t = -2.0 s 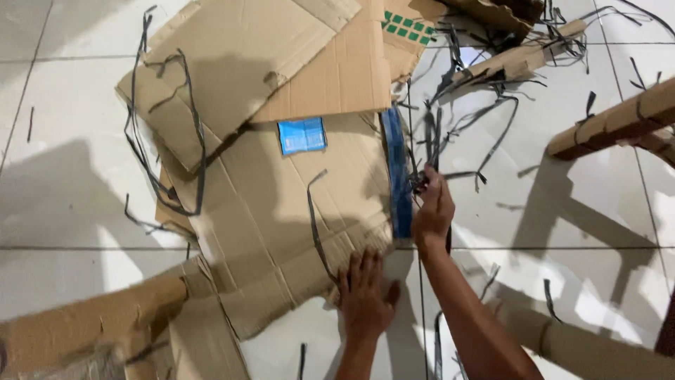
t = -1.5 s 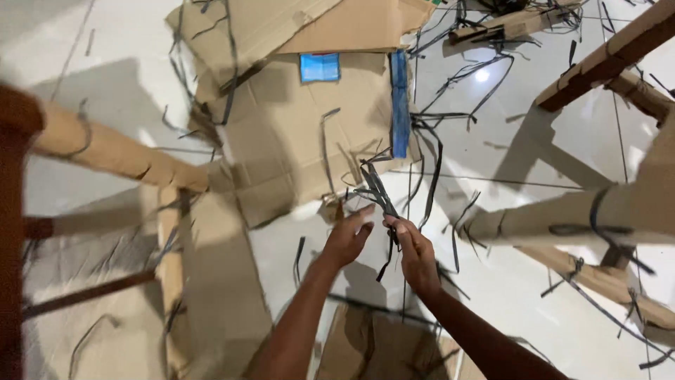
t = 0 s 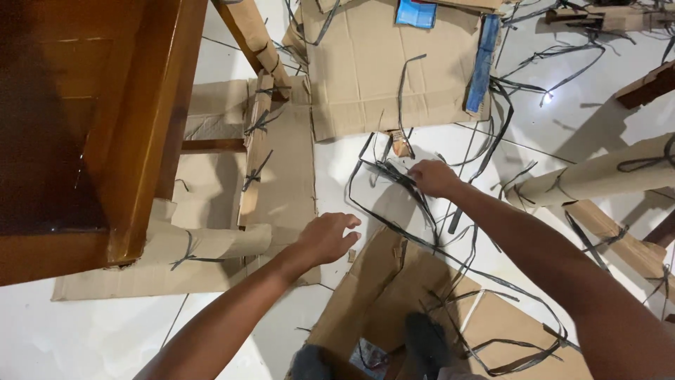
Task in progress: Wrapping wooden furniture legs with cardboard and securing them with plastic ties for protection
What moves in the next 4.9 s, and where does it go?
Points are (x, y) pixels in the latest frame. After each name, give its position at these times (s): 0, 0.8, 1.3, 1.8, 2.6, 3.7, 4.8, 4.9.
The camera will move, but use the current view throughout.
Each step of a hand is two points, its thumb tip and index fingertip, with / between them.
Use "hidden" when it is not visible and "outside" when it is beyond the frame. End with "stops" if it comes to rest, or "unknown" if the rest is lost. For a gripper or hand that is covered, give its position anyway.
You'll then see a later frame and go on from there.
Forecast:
short black plastic tie: (412, 176) (370, 208) (362, 204) (336, 205) (302, 201) (228, 248) (251, 247) (253, 247)
left hand: (353, 235)/(356, 227) (359, 207)/(365, 205) (332, 212)/(331, 224) (310, 216)/(310, 227) (271, 253)/(271, 249) (225, 248)/(220, 225) (257, 250)/(259, 245) (256, 250)/(260, 245)
right hand: (414, 175)/(411, 177) (383, 208)/(375, 198) (401, 198)/(404, 197) (428, 171)/(425, 162) (326, 196)/(323, 205) (231, 257)/(235, 245) (260, 258)/(261, 257) (259, 262)/(260, 265)

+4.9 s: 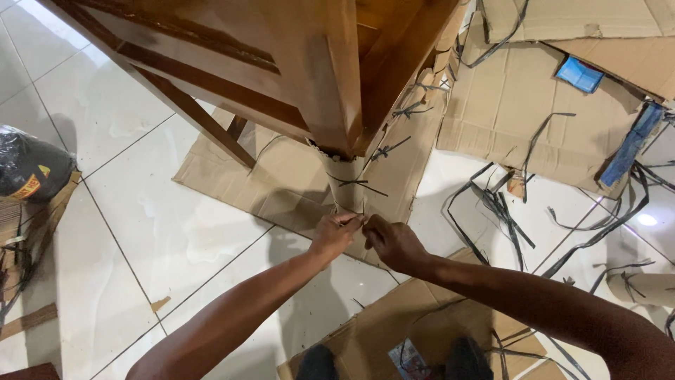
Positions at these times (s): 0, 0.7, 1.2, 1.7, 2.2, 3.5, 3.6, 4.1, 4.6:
short black plastic tie: (362, 218) (356, 226) (350, 220) (356, 219) (353, 220) (343, 210) (344, 210) (348, 213) (349, 216)
left hand: (359, 223)/(360, 220) (361, 226)/(361, 233) (350, 228)/(353, 234) (355, 224)/(355, 227) (351, 231)/(353, 234) (345, 231)/(350, 218) (343, 230)/(349, 216) (349, 234)/(342, 214) (350, 229)/(344, 218)
right hand: (368, 233)/(368, 237) (355, 220)/(359, 220) (353, 219)/(358, 219) (373, 231)/(376, 232) (367, 224)/(360, 222) (361, 217)/(357, 218) stops

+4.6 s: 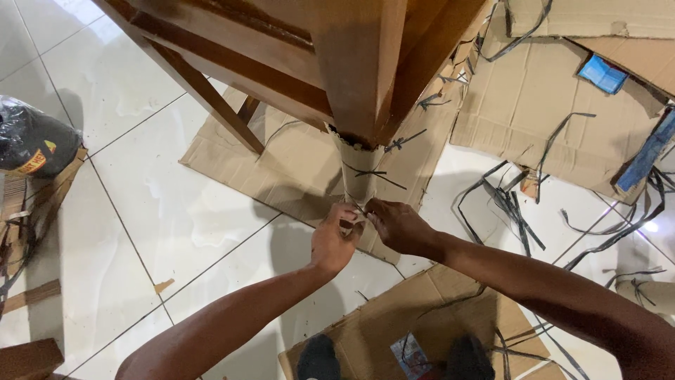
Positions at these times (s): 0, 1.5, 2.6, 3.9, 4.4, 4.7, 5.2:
short black plastic tie: (361, 210) (364, 200) (369, 201) (372, 199) (369, 205) (368, 208) (366, 213)
left hand: (361, 223)/(355, 212) (359, 210)/(357, 207) (346, 222)/(353, 213) (362, 211)/(370, 206) (365, 205)/(359, 198) (361, 210)/(357, 201) (363, 216)/(362, 201)
right hand: (370, 214)/(369, 215) (389, 203)/(384, 197) (385, 188)/(385, 198) (386, 207)/(377, 196) (381, 212)/(375, 206) (377, 215)/(375, 214) (376, 222)/(375, 221)

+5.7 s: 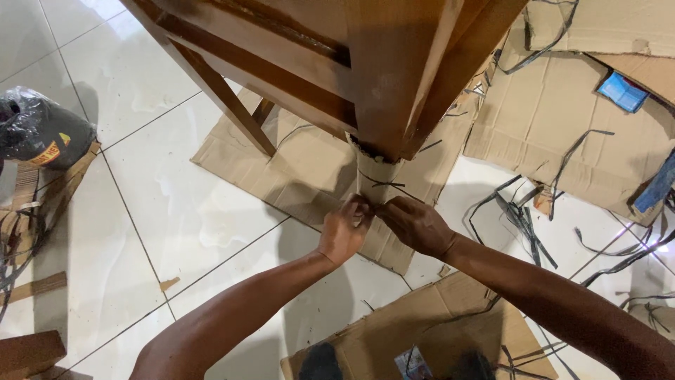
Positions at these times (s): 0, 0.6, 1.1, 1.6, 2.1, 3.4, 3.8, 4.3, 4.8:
short black plastic tie: (374, 210) (375, 210) (373, 210) (373, 212) (368, 213) (375, 211) (377, 209) (382, 207) (395, 213)
left hand: (370, 213)/(369, 198) (370, 213)/(364, 203) (371, 212)/(365, 206) (374, 209)/(366, 212) (367, 216)/(368, 217) (367, 211)/(360, 219) (367, 208)/(360, 213) (362, 210)/(359, 207) (389, 204)/(375, 175)
right hand: (383, 216)/(385, 216) (384, 216)/(384, 215) (383, 216)/(387, 216) (378, 218)/(385, 221) (380, 221)/(377, 216) (395, 219)/(400, 219) (397, 227)/(408, 226) (412, 218)/(422, 221) (406, 229)/(403, 227)

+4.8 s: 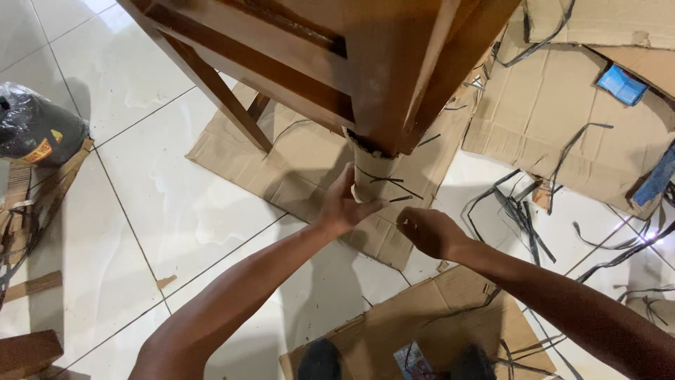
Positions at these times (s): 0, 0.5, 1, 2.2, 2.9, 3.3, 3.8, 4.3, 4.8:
short black plastic tie: hidden hidden hidden hidden (526, 240) (534, 247) (519, 250) (468, 260) (461, 262)
long black plastic strap: hidden hidden hidden (487, 330) (507, 330) stops
left hand: (387, 200)/(372, 170) (395, 199)/(390, 172) (387, 200)/(381, 180) (434, 281)/(434, 267) (449, 279)/(451, 266) (450, 279)/(450, 266) (462, 268)/(463, 261) (467, 260)/(462, 258) (453, 255)/(447, 260)
right hand: (404, 225)/(401, 223) (394, 242)/(390, 238) (445, 265)/(441, 262) (488, 305)/(493, 306) (536, 264)/(529, 256) (537, 264)/(543, 259) (520, 256)/(514, 259) (475, 271)/(473, 275) (472, 265)/(465, 271)

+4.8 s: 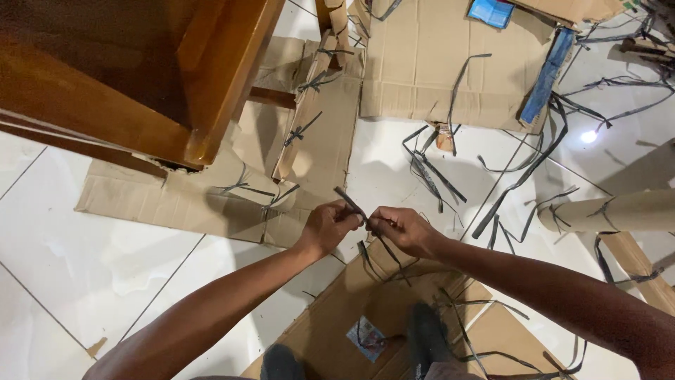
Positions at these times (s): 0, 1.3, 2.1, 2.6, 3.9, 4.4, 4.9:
short black plastic tie: (368, 223) (296, 227) (336, 135) (290, 157) (298, 221) (313, 209) (348, 197)
left hand: (360, 218)/(358, 225) (288, 228)/(294, 231) (229, 183)/(234, 184) (242, 168)/(240, 145) (292, 222)/(294, 226) (281, 219)/(287, 216) (274, 210)/(276, 212)
right hand: (374, 222)/(372, 230) (304, 235)/(307, 236) (342, 138)/(347, 144) (286, 166)/(288, 161) (300, 222)/(301, 224) (337, 212)/(345, 213) (349, 208)/(353, 200)

